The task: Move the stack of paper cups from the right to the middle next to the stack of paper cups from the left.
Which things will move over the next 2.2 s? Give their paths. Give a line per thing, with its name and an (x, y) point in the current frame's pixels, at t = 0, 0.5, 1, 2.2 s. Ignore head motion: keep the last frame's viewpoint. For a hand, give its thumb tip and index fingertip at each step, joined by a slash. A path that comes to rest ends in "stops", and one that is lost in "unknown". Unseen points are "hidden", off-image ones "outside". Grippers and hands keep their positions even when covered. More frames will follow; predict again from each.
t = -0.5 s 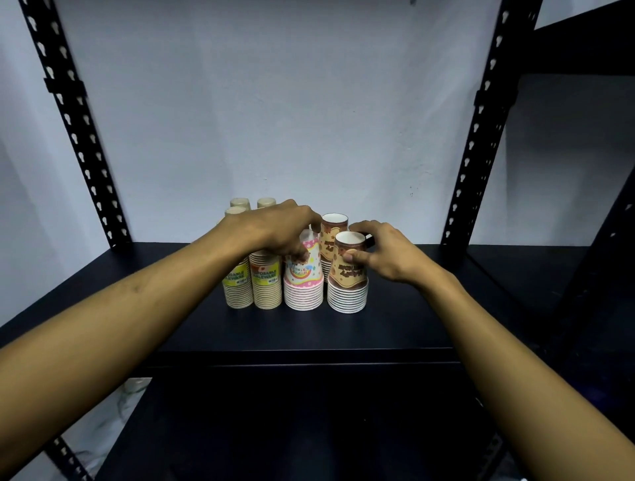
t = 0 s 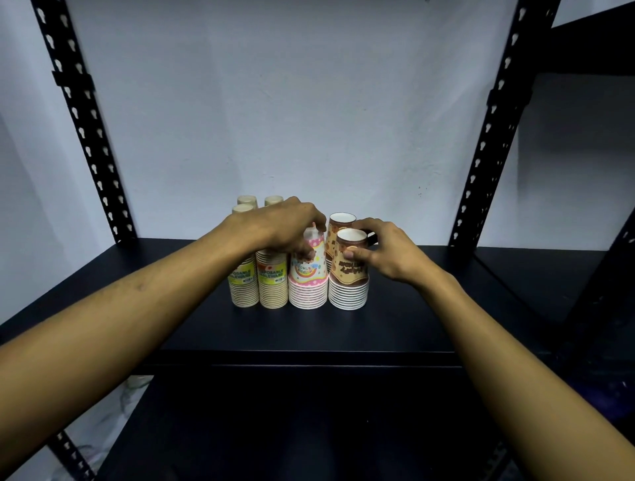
left hand: (314, 256)/(324, 228) (315, 256)/(323, 227) (312, 256)/(323, 228) (311, 228)/(314, 214)
right hand: (345, 253)/(349, 229) (347, 253)/(347, 228) (347, 253)/(347, 227) (344, 227)/(341, 218)

